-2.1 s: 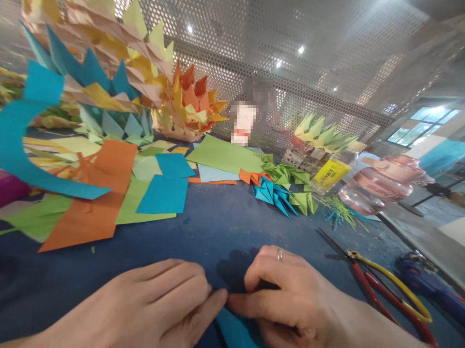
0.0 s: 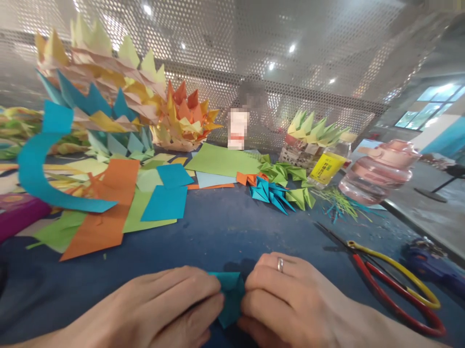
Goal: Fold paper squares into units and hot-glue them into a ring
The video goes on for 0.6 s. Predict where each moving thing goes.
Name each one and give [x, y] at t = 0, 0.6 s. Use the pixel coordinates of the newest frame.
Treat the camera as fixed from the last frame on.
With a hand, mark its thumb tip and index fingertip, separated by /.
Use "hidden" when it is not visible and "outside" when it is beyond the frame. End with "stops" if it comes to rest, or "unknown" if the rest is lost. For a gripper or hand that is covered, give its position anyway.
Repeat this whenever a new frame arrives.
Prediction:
left hand: [213, 322]/[221, 315] [217, 300]/[219, 318]

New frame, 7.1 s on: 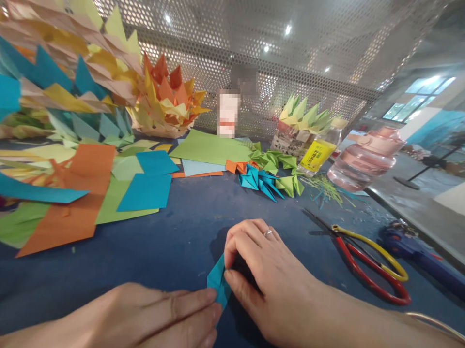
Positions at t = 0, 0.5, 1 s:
blue folded paper unit: [219, 282] [221, 286] [236, 263]
right hand: [236, 269]/[232, 273] [233, 252]/[231, 260] [261, 234]/[253, 236]

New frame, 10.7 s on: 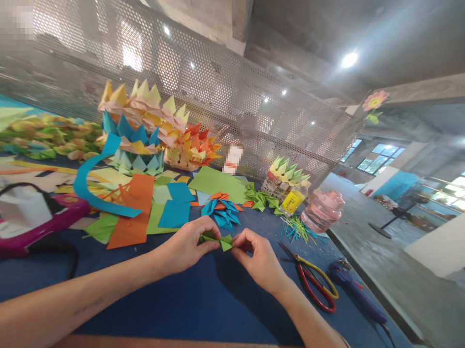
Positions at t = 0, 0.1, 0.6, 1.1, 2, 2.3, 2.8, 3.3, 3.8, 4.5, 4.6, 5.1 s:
green folded paper units: [221, 242] [221, 242] [221, 241] [225, 244] [230, 247] [230, 244] [228, 237] [224, 228] [225, 231] [226, 232] [226, 232] [225, 227]
dark blue hot glue gun: [354, 288] [354, 288] [354, 288] [354, 288] [344, 279] [344, 269] [344, 243] [287, 217] [296, 216] [281, 220] [281, 221] [279, 227]
left hand: [219, 241]/[218, 241] [218, 239]/[216, 243] [218, 237]/[215, 243] [219, 236]/[215, 243] [213, 240]/[221, 251] [217, 241]/[221, 245] [217, 234]/[219, 239] [214, 223]/[214, 230] [216, 226]/[216, 232] [217, 227]/[217, 234] [217, 227]/[217, 234] [213, 223]/[216, 230]
right hand: [231, 248]/[234, 251] [231, 249]/[233, 251] [231, 250]/[233, 251] [252, 252]/[247, 247] [349, 286]/[348, 279] unknown

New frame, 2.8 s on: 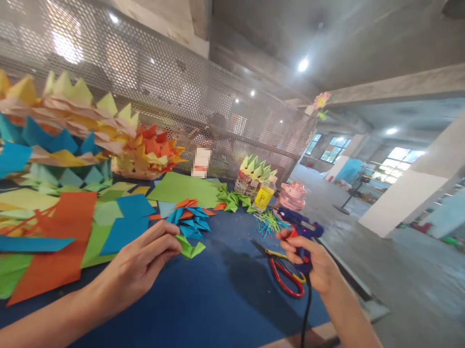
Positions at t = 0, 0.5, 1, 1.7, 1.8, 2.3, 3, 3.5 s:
green folded paper units: [190, 247] [186, 238] [187, 241] [187, 242] [188, 242] [185, 237] [185, 239] [185, 243]
dark blue hot glue gun: [302, 230] [252, 214] [258, 212] [246, 218] [246, 219] [242, 226] [222, 251] [220, 255]
left hand: [175, 247]/[179, 252] [172, 235]/[174, 243] [174, 238]/[176, 245] [175, 239]/[177, 247] [175, 239]/[177, 247] [168, 235]/[174, 243] [153, 245]/[177, 247] [155, 248]/[180, 252]
right hand: [288, 240]/[285, 237] [243, 215]/[240, 215] [253, 212]/[248, 217] [239, 224]/[239, 224] [238, 224]/[239, 227] [230, 237]/[227, 242] [222, 271]/[220, 270] [223, 272]/[221, 275]

